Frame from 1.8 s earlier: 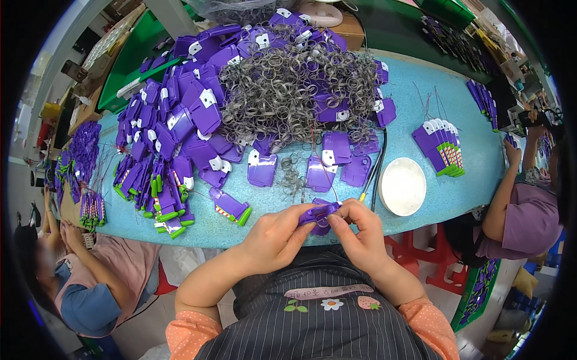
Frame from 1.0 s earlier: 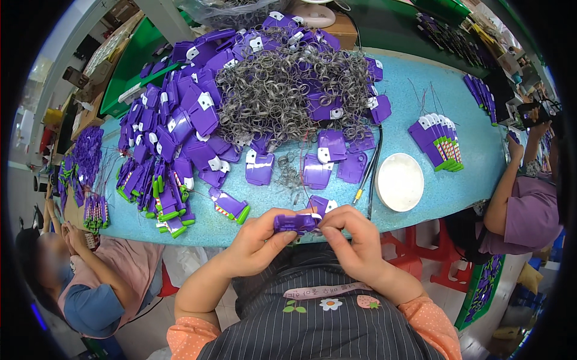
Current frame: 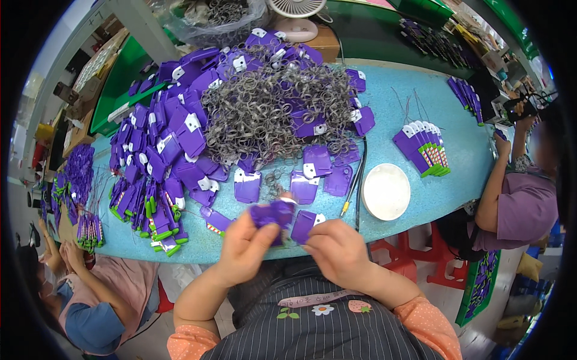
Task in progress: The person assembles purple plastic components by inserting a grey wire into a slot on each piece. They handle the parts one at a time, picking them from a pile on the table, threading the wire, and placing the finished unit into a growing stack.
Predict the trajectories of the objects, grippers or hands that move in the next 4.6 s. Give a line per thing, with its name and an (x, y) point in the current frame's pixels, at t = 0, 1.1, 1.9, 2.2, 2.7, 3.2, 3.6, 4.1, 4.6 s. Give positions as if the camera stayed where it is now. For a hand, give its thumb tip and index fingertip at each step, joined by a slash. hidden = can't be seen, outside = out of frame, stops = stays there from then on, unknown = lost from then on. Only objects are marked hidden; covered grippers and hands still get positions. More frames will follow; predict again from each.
purple wing piece with green tip: (273, 220) (299, 256) (301, 296) (283, 292) (267, 290) (245, 286) (249, 286) (259, 287) (266, 290)
purple cover with white corner: hidden hidden hidden hidden hidden (271, 226) (274, 237) (269, 233) (286, 228)
grey coiled wire spring: hidden (311, 235) (316, 282) (290, 269) (269, 265) (239, 264) (241, 267) (252, 267) (262, 267)
left hand: (272, 227)/(280, 206) (297, 260)/(304, 235) (296, 302)/(314, 286) (280, 293)/(291, 267) (262, 289)/(272, 263) (240, 288)/(243, 264) (244, 289)/(246, 266) (252, 288)/(256, 267) (260, 290)/(263, 268)
right hand: (308, 248)/(311, 242) (325, 237)/(323, 236) (322, 265)/(322, 263) (223, 208)/(220, 194) (189, 156)/(165, 138) (266, 235)/(273, 204) (292, 249)/(288, 221) (276, 246)/(274, 223) (296, 247)/(284, 236)

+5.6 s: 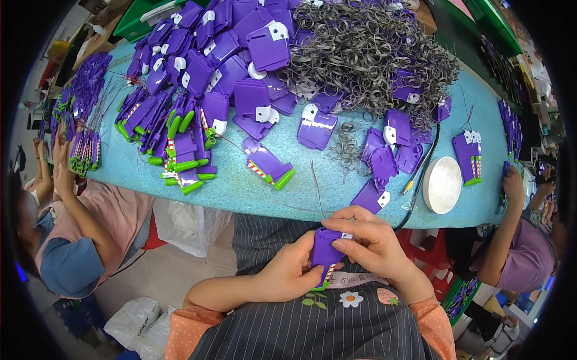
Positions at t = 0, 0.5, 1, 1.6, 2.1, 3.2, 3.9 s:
purple wing piece with green tip: (325, 265) (334, 270) (329, 242) (329, 235) (331, 245) (356, 230) (466, 157)
purple cover with white corner: (331, 246) (340, 250) (329, 239) (316, 221) (332, 241) (360, 207) (464, 146)
left hand: (325, 267)/(336, 235) (331, 262)/(339, 243) (330, 245)/(337, 230) (318, 231)/(320, 215) (332, 245)/(327, 227) (337, 242)/(343, 223) (248, 105)/(230, 78)
right hand: (338, 244)/(326, 224) (349, 251)/(354, 231) (335, 247)/(347, 231) (330, 253)/(334, 244) (331, 245)/(330, 227) (364, 200)/(346, 205) (461, 157)/(469, 154)

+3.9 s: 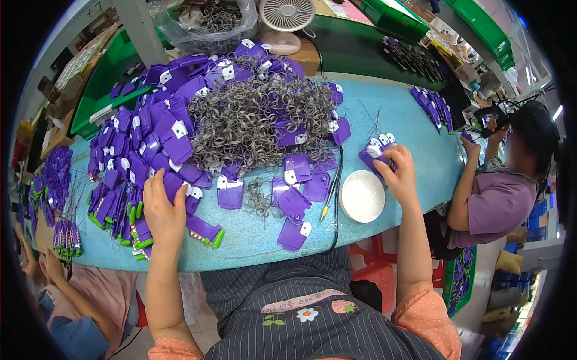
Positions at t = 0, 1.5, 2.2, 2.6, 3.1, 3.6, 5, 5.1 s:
purple wing piece with green tip: (379, 162) (395, 165) stops
purple wing piece with green tip: (205, 231) (205, 231) (230, 232) (244, 253) (275, 285) (253, 277) (253, 268) (253, 268)
purple cover with white corner: (372, 153) (387, 154) stops
purple cover with white corner: (176, 184) (243, 250) (246, 231) stops
purple housing back plate: hidden (242, 252) (191, 261) (226, 238) (279, 272) (248, 266) (248, 262) (245, 260)
left hand: (180, 187)/(162, 170) (238, 264)/(229, 246) (189, 260)/(197, 264) (223, 251)/(230, 228) (276, 281)/(283, 271) (254, 277)/(254, 258) (257, 273)/(249, 258) (253, 272)/(248, 254)
right hand: (378, 163)/(385, 156) (259, 267)/(240, 223) (254, 266)/(245, 247) (272, 280)/(262, 266) (262, 218)/(253, 204) (271, 258)/(269, 254) (259, 267)/(253, 258) (258, 268)/(252, 257)

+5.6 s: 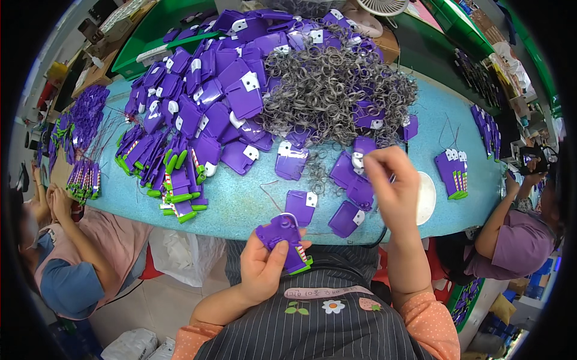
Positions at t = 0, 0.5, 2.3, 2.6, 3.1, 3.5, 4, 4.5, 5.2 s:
purple wing piece with green tip: (288, 245) (318, 255) (318, 284) (320, 281) (318, 284) (331, 271) (321, 254) (412, 225) (455, 177)
purple cover with white corner: (346, 219) (346, 219) (326, 267) (324, 269) (322, 268) (326, 262) (308, 245) (413, 217) (454, 165)
purple housing back plate: (278, 232) (314, 238) (311, 265) (314, 270) (311, 263) hidden hidden hidden hidden
purple housing back plate: (360, 191) (360, 191) (360, 191) (360, 191) (360, 191) (360, 191) (360, 191) (360, 191) (349, 197)
grey coiled wire spring: (360, 160) (422, 199) hidden hidden hidden hidden hidden hidden hidden
left hand: (283, 246)/(285, 224) (315, 253)/(321, 231) (316, 287)/(325, 257) (322, 285)/(327, 265) (319, 278)/(322, 263) (326, 272)/(328, 257) (312, 254)/(314, 241) (360, 241)/(360, 219) (345, 201)/(344, 190)
right hand: (365, 166)/(369, 165) (432, 206)/(432, 208) (336, 269)/(328, 251) (330, 268)/(325, 244) (331, 268)/(338, 259) (335, 271)/(341, 255) (331, 270)/(333, 265) (413, 230)/(419, 214) (446, 186)/(458, 179)

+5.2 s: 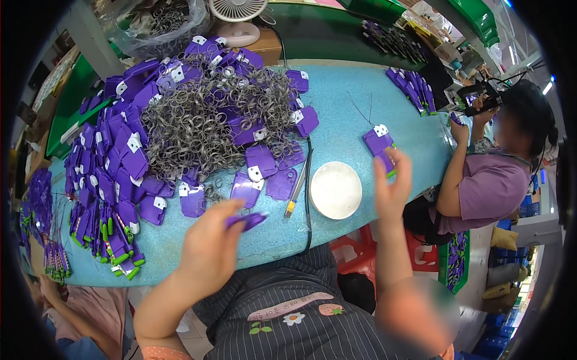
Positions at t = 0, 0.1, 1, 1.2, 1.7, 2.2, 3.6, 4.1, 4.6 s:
purple wing piece with green tip: hidden hidden (120, 233) (124, 229) (225, 258) (193, 275) (232, 290) (216, 282) (222, 283)
purple housing back plate: (245, 220) (209, 242) (119, 277) (127, 262) (184, 261) (188, 258) (242, 287) (224, 276) (223, 270)
left hand: (241, 226)/(236, 216) (211, 247)/(210, 236) (118, 277)/(108, 262) (126, 264)/(116, 250) (181, 264)/(175, 264) (188, 268)/(197, 248) (245, 293)/(240, 275) (228, 285)/(220, 270) (229, 284)/(227, 263)
right hand: (370, 166)/(383, 154) (331, 199)/(343, 182) (152, 254)/(135, 240) (148, 252)/(141, 244) (260, 277)/(248, 260) (253, 268)/(237, 247) (235, 269)/(240, 266) (236, 279)/(223, 265) (235, 270)/(225, 257)

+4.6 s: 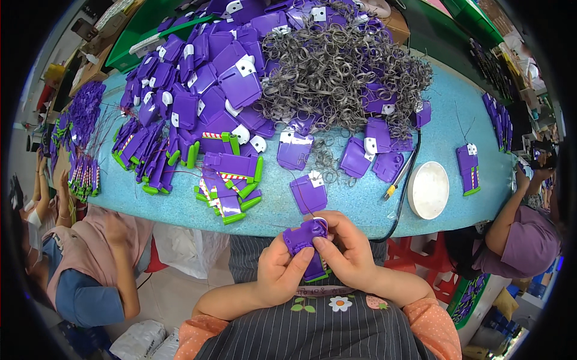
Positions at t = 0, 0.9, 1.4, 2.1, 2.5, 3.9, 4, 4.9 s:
purple wing piece with green tip: (310, 250) (319, 259) (311, 249) (337, 205) (341, 215) (344, 256) (342, 258) (336, 257)
purple housing back plate: (305, 235) (311, 243) (304, 233) (329, 182) (339, 185) (344, 242) (343, 245) (337, 240)
grey coiled wire spring: hidden hidden hidden (362, 212) (360, 197) (361, 241) (360, 246) (352, 237)
left hand: (308, 252)/(313, 229) (313, 261)/(317, 237) (306, 249)/(312, 227) (334, 200)/(340, 180) (338, 201)/(350, 187) (338, 259)/(351, 234) (334, 263)/(348, 240) (333, 258)/(346, 234)
right hand: (320, 238)/(313, 221) (318, 251)/(313, 226) (369, 201)/(366, 192) (373, 214)/(376, 195) (380, 208)/(376, 192) (371, 245)/(372, 242) (371, 247)/(375, 241) (366, 239)/(363, 238)

